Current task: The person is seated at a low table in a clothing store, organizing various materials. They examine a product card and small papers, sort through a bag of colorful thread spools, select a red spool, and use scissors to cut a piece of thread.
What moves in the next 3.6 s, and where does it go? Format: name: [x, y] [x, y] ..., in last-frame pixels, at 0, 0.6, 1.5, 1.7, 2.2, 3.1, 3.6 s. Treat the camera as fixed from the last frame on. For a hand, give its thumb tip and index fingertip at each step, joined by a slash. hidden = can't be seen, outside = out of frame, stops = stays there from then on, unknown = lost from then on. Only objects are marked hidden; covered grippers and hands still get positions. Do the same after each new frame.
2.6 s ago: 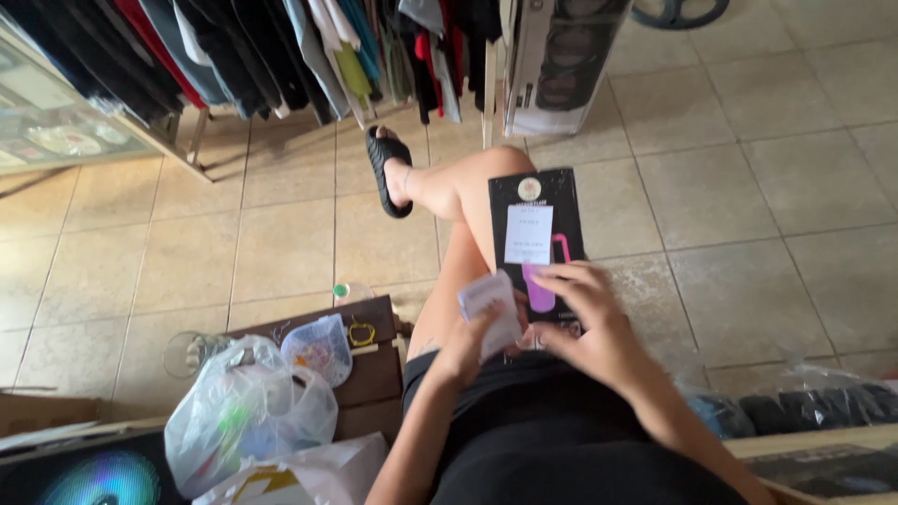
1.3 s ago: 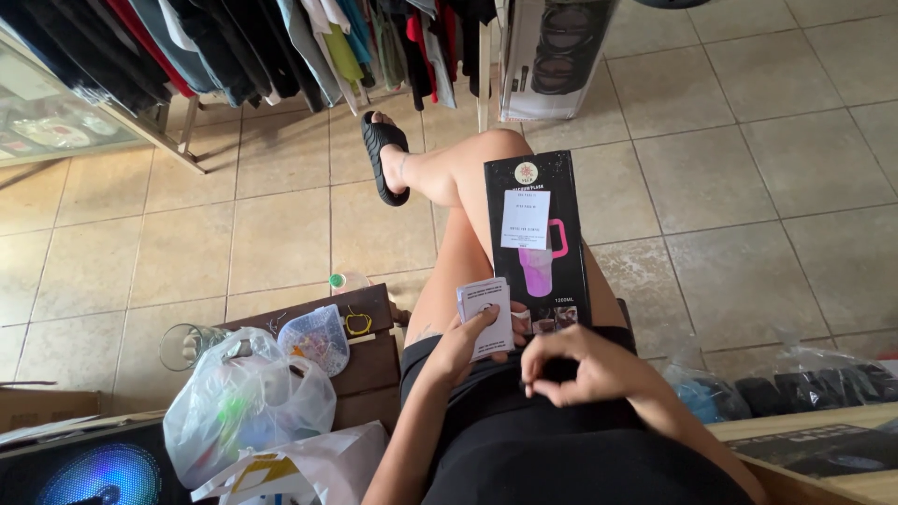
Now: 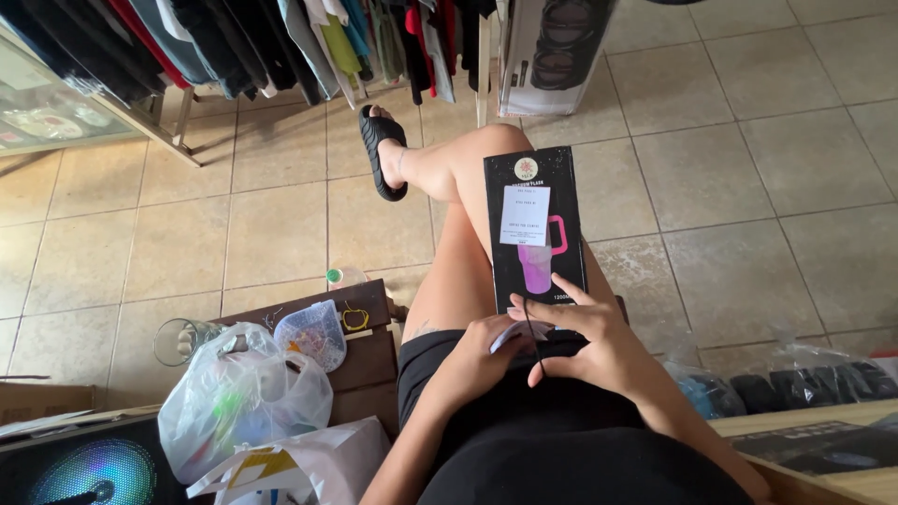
stack of white printed cards: [511, 335] [507, 339] [502, 329] [502, 328] [484, 376] hidden hidden
black elastic band: [533, 339] [504, 352] [497, 325] [504, 323] hidden hidden hidden
left hand: [531, 342]/[532, 344] [517, 351]/[508, 354] [489, 330]/[513, 296] [495, 314]/[507, 290] [479, 390]/[498, 361] [305, 504]/[299, 504] outside
right hand: [521, 383]/[509, 298] [509, 363]/[497, 327] [520, 325]/[518, 294] [518, 330]/[517, 294] [564, 304]/[553, 281] [591, 284]/[582, 278] [591, 278]/[590, 273]

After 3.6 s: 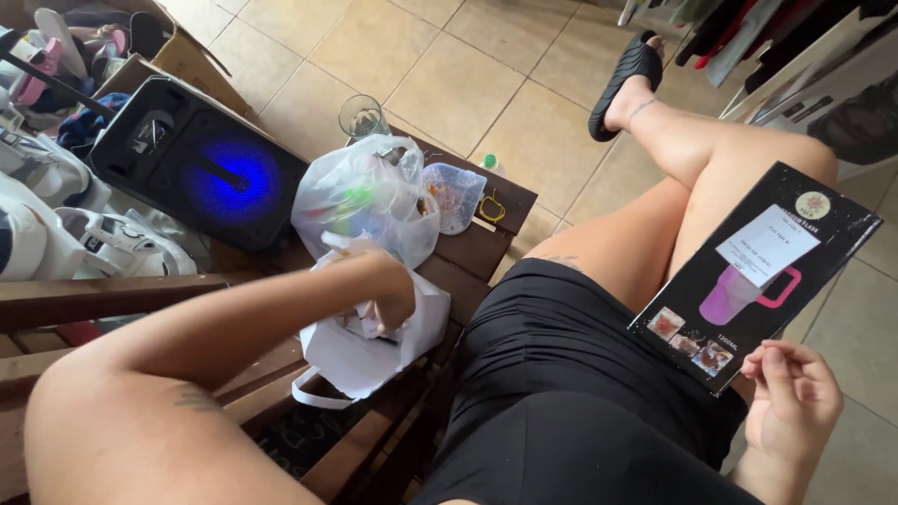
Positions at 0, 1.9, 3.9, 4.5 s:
translucent plastic bag of thread spools: [365, 199] [357, 213] [348, 224] [352, 225]
left hand: [382, 332]/[377, 324] [344, 294]/[315, 259] [350, 290]/[347, 268] [350, 322]/[363, 285]
right hand: [768, 352]/[771, 347] [742, 351]/[750, 343] [728, 353]/[733, 344] [742, 354]/[742, 347]

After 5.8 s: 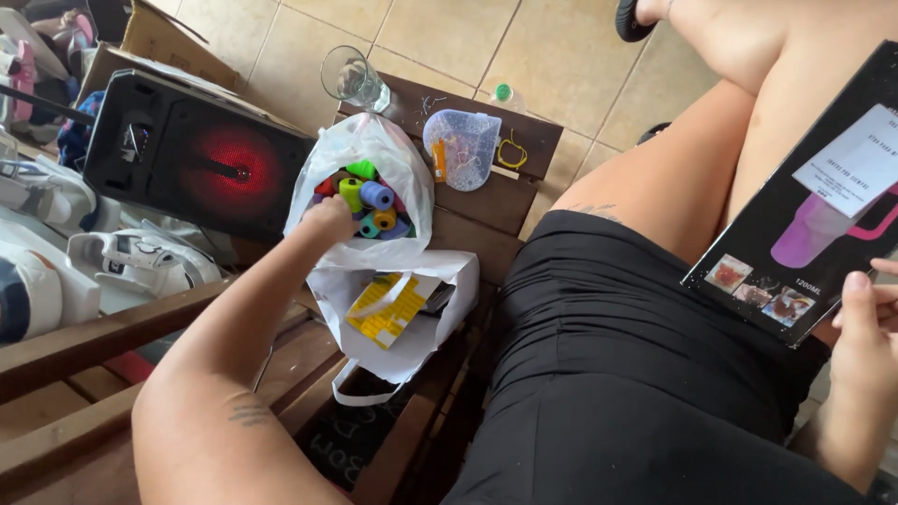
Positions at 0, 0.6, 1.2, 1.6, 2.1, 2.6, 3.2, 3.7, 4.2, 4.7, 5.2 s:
red thread spool: [326, 187] [326, 187] [327, 190] [327, 190] [332, 182] hidden hidden hidden [335, 198] [320, 280] [327, 253]
left hand: [362, 224]/[337, 206] [341, 218]/[352, 178] [340, 238]/[333, 200] [335, 226]/[337, 206] [337, 194]/[332, 189] [369, 152]/[368, 163] [371, 165]/[372, 166] [340, 182]/[346, 164] [350, 198]/[340, 184] [347, 280]/[345, 279] [353, 239]/[341, 241]
right hand: [858, 278]/[868, 267] [850, 278]/[853, 275] [845, 276]/[846, 276] [840, 275]/[844, 274] [844, 276]/[849, 273] [840, 270]/[847, 267] [837, 273]/[844, 272] [830, 274]/[839, 274] [833, 276]/[840, 278] [846, 267]/[846, 270] [842, 265]/[848, 271]

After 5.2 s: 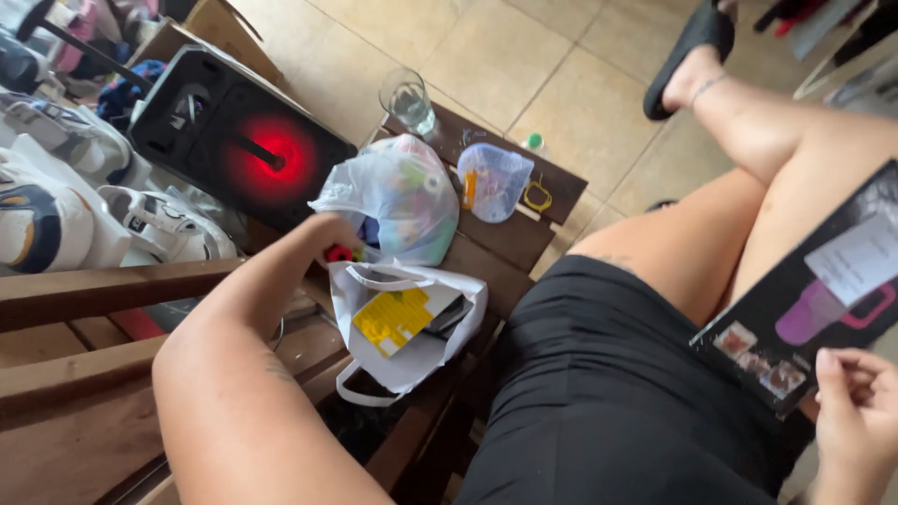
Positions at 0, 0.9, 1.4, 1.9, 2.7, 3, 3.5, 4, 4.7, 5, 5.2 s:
translucent plastic bag of thread spools: [393, 201] [408, 194] [410, 197] [423, 195] [424, 198] [442, 198] [443, 198] [425, 212] [429, 203] [412, 201] [415, 199]
red thread spool: [340, 254] [415, 157] [410, 165] [463, 162] [496, 176] [442, 165] [375, 217] [398, 202] [394, 187] stops
left hand: [369, 245]/[355, 246] [426, 133]/[425, 128] [439, 128]/[421, 149] [442, 173]/[462, 150] [526, 159]/[516, 167] [463, 152]/[463, 166] [403, 213]/[391, 200] [436, 216]/[418, 200] [413, 166]/[403, 157] [384, 204]/[374, 190] [381, 213]/[379, 187]
right hand: [829, 346]/[834, 353] [829, 354]/[835, 360] [830, 357]/[830, 363] [786, 307]/[782, 269] [448, 235]/[445, 208] [479, 227]/[476, 211] [480, 257]/[469, 239] [465, 292]/[445, 271] [533, 304]/[522, 276] [578, 326]/[556, 280] [624, 356]/[594, 298]

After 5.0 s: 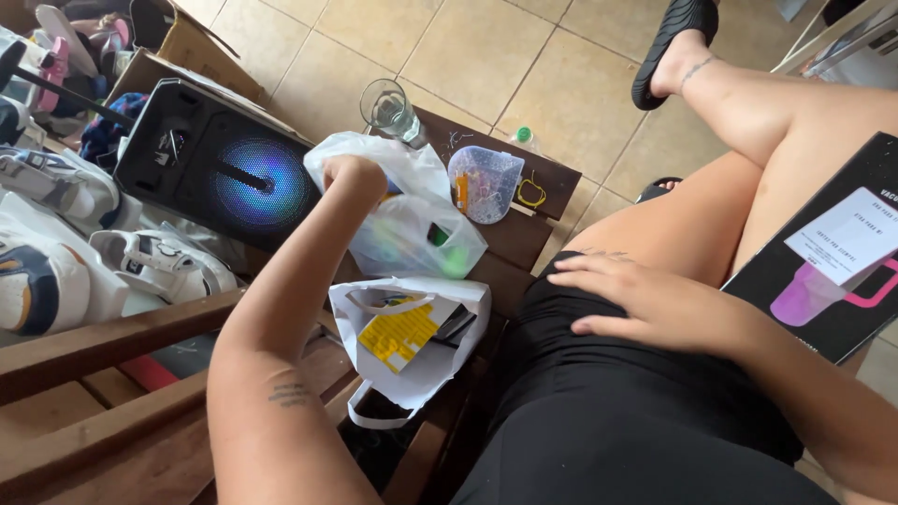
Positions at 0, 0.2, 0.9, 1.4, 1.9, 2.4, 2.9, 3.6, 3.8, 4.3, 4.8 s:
translucent plastic bag of thread spools: [401, 208] [404, 206] [415, 205] stops
red thread spool: [385, 196] [385, 198] [389, 208] [391, 213] [392, 218] [392, 214] [497, 234] [805, 294] outside outside [863, 364]
white thread spool: [425, 186] [425, 186] [425, 186] [423, 190] [420, 195] [470, 213] [516, 230] [527, 231] stops
left hand: [374, 213]/[362, 199] [371, 224]/[367, 197] [398, 192]/[424, 178] [425, 198]/[417, 168] [418, 205]/[402, 178] [416, 214]/[407, 191] [515, 228]/[507, 220] [847, 196]/[865, 275] outside outside [863, 406]/[864, 344]
right hand: [577, 327]/[552, 280] [625, 355]/[590, 297] [812, 419]/[783, 349] [804, 422]/[788, 353] [805, 413]/[795, 349] [819, 405]/[816, 346] [870, 440]/[858, 378] [875, 396]/[874, 326] [887, 379]/outside [887, 393]/outside [873, 385]/outside

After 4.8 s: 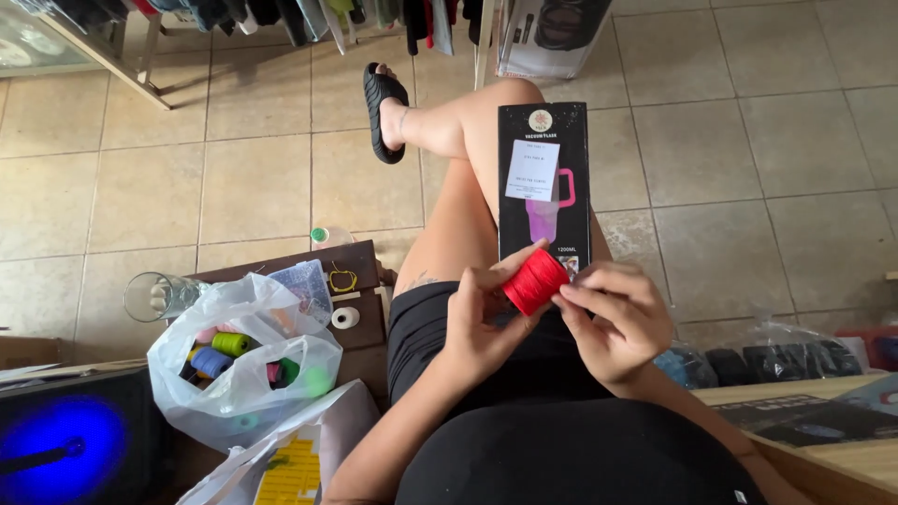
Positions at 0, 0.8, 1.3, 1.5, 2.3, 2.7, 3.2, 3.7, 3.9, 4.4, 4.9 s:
red thread spool: [535, 282] [525, 283] [527, 288] [538, 289] [534, 300] [530, 303] [544, 308] [530, 301] [530, 303] [538, 311] [542, 322]
left hand: [554, 310]/[519, 272] [543, 306]/[509, 270] [511, 323]/[518, 289] [522, 313]/[526, 270] [538, 340]/[522, 258] [534, 352]/[520, 264] [568, 333]/[537, 265] [556, 326]/[513, 253] [556, 326]/[512, 255] [560, 330]/[520, 253] [562, 337]/[533, 262]
right hand: [553, 290]/[565, 287] [562, 291]/[574, 290] [543, 308]/[559, 259] [550, 315]/[560, 259] [574, 289]/[540, 313] [575, 308]/[532, 349] [569, 284]/[545, 357] [564, 312]/[541, 301] [566, 314]/[538, 300] [562, 323]/[538, 325] [569, 328]/[549, 343]

